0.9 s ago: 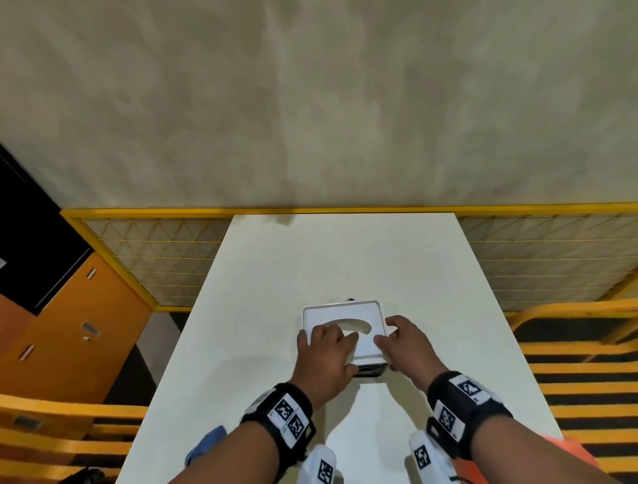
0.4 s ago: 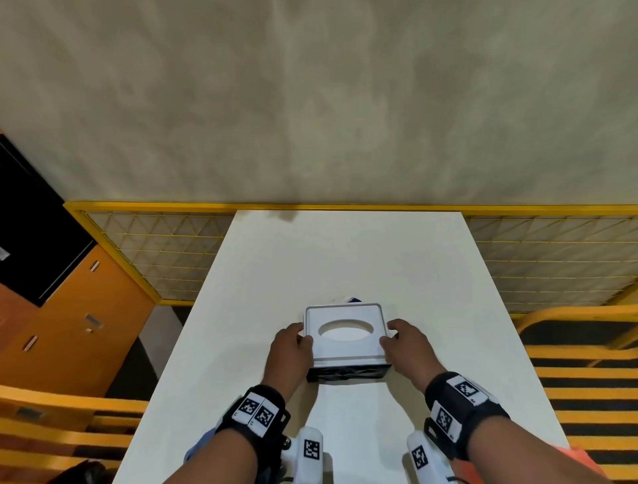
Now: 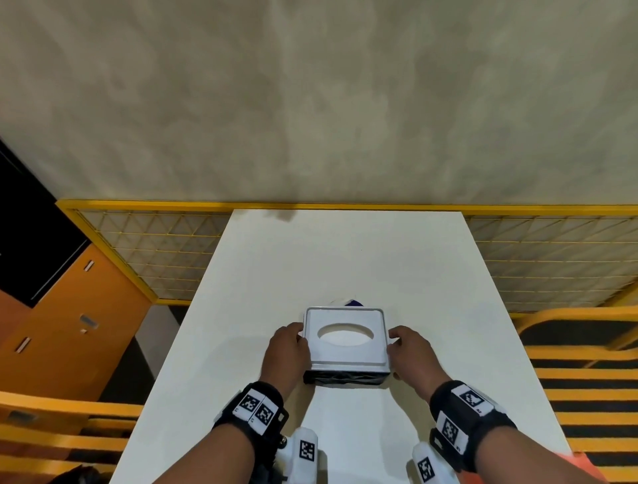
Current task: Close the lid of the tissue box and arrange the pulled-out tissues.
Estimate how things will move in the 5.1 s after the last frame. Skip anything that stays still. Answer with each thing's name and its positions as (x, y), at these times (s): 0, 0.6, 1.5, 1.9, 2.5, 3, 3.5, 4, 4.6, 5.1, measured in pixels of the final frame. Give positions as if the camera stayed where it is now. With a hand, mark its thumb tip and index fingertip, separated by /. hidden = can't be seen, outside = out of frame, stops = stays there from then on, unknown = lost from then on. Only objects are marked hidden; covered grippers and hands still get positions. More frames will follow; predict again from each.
left hand: (299, 339)/(302, 326) (297, 339)/(302, 327) (344, 361)/(308, 315) (344, 361)/(306, 317) (346, 362)/(308, 318) (346, 361)/(308, 316) (346, 361)/(307, 317) (346, 361)/(308, 315) (345, 361)/(307, 314) (324, 343)/(327, 321)
right hand: (396, 348)/(387, 336) (392, 338)/(391, 349) (360, 339)/(355, 335) (344, 333)/(335, 328) (351, 333)/(353, 338) (351, 309)/(353, 312) (351, 332)/(351, 299) (357, 312)/(363, 318) (361, 321)/(358, 302) (393, 348)/(385, 347)

